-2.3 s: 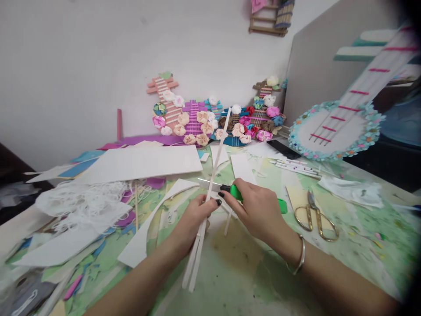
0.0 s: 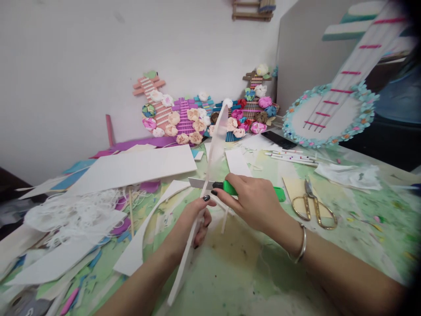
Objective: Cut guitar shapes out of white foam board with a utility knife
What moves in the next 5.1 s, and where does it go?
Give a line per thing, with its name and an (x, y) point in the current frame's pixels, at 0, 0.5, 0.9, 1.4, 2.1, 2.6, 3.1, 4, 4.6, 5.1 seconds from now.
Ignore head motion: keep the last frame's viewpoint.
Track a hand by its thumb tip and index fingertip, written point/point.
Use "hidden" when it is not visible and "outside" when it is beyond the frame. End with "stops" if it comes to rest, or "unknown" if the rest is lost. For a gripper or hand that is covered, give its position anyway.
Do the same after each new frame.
white foam board guitar shape: (207, 182) (213, 176) (213, 175) (204, 174) (213, 174) (214, 174) (213, 174) (213, 173) (216, 170) (217, 167)
green and black utility knife: (231, 188) (231, 188) (231, 189) (255, 179) (230, 184) (228, 185) (224, 184) (228, 187) (227, 187) (223, 184)
thin white foam strip: hidden (199, 249) (204, 235) (201, 230) (211, 246) (210, 247) (210, 247) (211, 247) (214, 249) (216, 249)
left hand: (207, 196)/(215, 203) (204, 196)/(206, 206) (198, 195)/(200, 202) (194, 193)/(193, 206) (206, 200)/(207, 203) (206, 200)/(205, 210) (205, 200)/(200, 214) (205, 200)/(202, 212) (208, 201)/(206, 210) (208, 201)/(208, 211)
right hand: (217, 191)/(233, 192) (218, 191)/(234, 192) (219, 192)/(234, 194) (239, 184)/(255, 188) (226, 184)/(226, 188) (225, 187)/(227, 189) (224, 186)/(226, 189) (228, 188)/(234, 193) (227, 188)/(232, 193) (223, 188)/(225, 191)

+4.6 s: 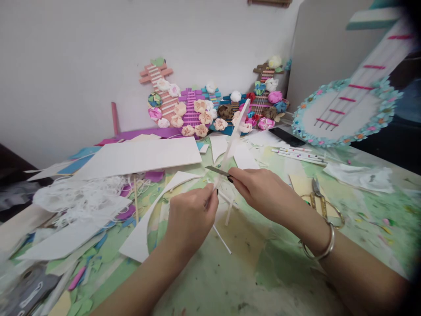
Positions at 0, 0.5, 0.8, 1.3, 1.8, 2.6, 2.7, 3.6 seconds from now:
white foam board guitar shape: (225, 162) (227, 159) (221, 160) (225, 164) (213, 166) (171, 132) (169, 131) (122, 144)
green and black utility knife: (236, 179) (231, 177) (233, 178) (239, 179) (230, 188) (240, 179) (238, 182) (246, 182)
thin white foam strip: (221, 239) (223, 239) (219, 234) (219, 224) hidden hidden hidden hidden
left hand: (215, 192)/(213, 201) (215, 192)/(214, 202) (213, 191)/(213, 197) (206, 181)/(206, 186) (201, 176)/(210, 188) (164, 161)/(193, 162) (163, 162)/(191, 162) (180, 169)/(180, 154)
right hand: (235, 180)/(240, 186) (231, 180)/(233, 183) (232, 181)/(233, 185) (229, 179)/(226, 179) (221, 191)/(210, 179) (224, 183)/(228, 182) (223, 186)/(226, 185) (225, 183)/(228, 181)

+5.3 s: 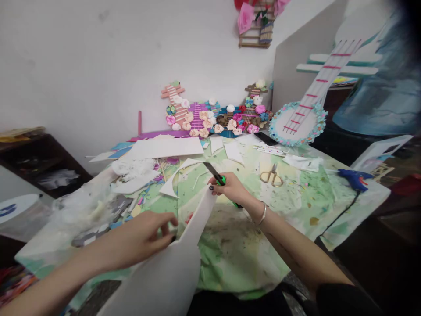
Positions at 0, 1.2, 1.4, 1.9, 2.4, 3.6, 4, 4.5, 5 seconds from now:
white foam board guitar shape: (172, 270) (180, 281) (181, 279) (182, 279) (185, 278) stops
green and black utility knife: (221, 181) (230, 203) (230, 202) (227, 201) (228, 201) (232, 205) (233, 205) (228, 203) (232, 207)
left hand: (177, 238)/(178, 235) (215, 213)/(213, 219) (215, 214)/(214, 218) (214, 214)/(213, 215) (214, 213)/(214, 213) (214, 214)/(212, 217) stops
right hand: (212, 188)/(210, 185) (238, 208)/(235, 209) (241, 208)/(235, 207) (238, 208)/(231, 205) (239, 207)/(233, 207) (237, 209)/(236, 211) (236, 210)/(235, 210) (231, 208)/(229, 206) (236, 211)/(235, 212)

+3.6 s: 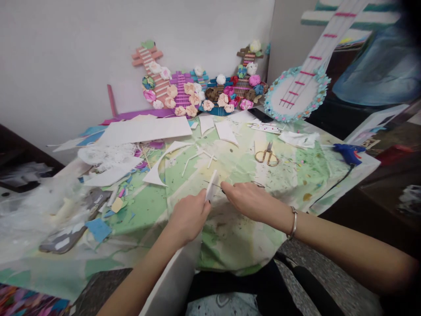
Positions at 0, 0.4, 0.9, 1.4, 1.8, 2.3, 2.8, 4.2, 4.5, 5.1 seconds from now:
white foam board guitar shape: (179, 272) (179, 271) (181, 271) (181, 271) (180, 269) (181, 270) (167, 253) (177, 265) stops
green and black utility knife: (226, 190) (227, 190) (222, 188) (227, 191) (225, 191) (231, 192) (254, 179) (232, 191) stops
left hand: (207, 201)/(205, 204) (207, 200)/(206, 203) (207, 202)/(206, 205) (207, 201)/(206, 206) (207, 200)/(206, 204) (207, 199)/(205, 206) (199, 186)/(193, 194) (217, 196)/(216, 197) stops
right hand: (233, 194)/(231, 196) (231, 195)/(230, 195) (226, 193)/(223, 191) (232, 196)/(230, 197) (232, 195)/(229, 195) (238, 197)/(234, 198) (239, 175)/(236, 166) (231, 199)/(237, 196) stops

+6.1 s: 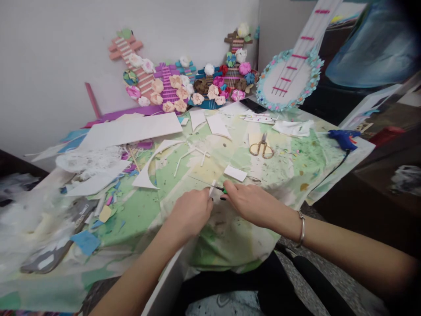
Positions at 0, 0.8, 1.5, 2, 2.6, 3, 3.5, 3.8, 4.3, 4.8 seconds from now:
white foam board guitar shape: (171, 276) (172, 276) (174, 271) (172, 269) (139, 207) (126, 132) (104, 114) (130, 133) (137, 124) (145, 143)
green and black utility knife: (226, 190) (227, 191) (234, 193) (242, 193) (230, 162) (221, 128) (200, 72) outside outside outside
left hand: (211, 199)/(210, 203) (209, 198)/(209, 202) (209, 196)/(208, 204) (207, 197)/(206, 205) (62, 98)/(91, 107) outside/(53, 18) (105, 47)/(109, 22) (150, 64)/(105, 47) (154, 72)/(128, 52) unknown
right hand: (223, 199)/(229, 194) (224, 199)/(230, 195) (231, 200)/(236, 197) (240, 200)/(244, 195) (211, 156)/(211, 156) (202, 125)/(209, 115) (183, 71)/(187, 76) outside/(153, 39) (148, 20)/(155, 15) outside

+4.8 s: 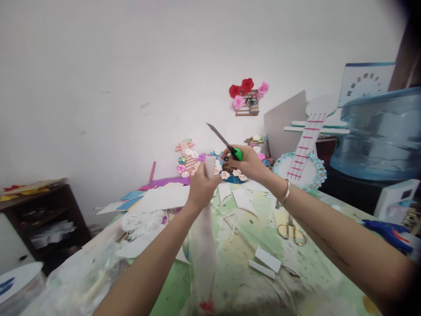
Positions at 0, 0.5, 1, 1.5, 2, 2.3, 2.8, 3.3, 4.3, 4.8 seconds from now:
white foam board guitar shape: (213, 223) (214, 234) (214, 235) (213, 235) (213, 235) (213, 236) (215, 237) (214, 237) (214, 240) (212, 240)
green and black utility knife: (237, 154) (249, 175) (247, 174) (247, 174) (248, 173) (248, 174) (249, 172) (247, 171) (246, 172) (247, 168)
right hand: (225, 162)/(225, 161) (235, 176)/(250, 182) (232, 175)/(249, 182) (230, 175)/(252, 182) (232, 174)/(253, 182) (233, 173)/(254, 183) (233, 176)/(256, 183) (232, 173)/(248, 179) (234, 170)/(251, 181) (241, 168)/(251, 180)

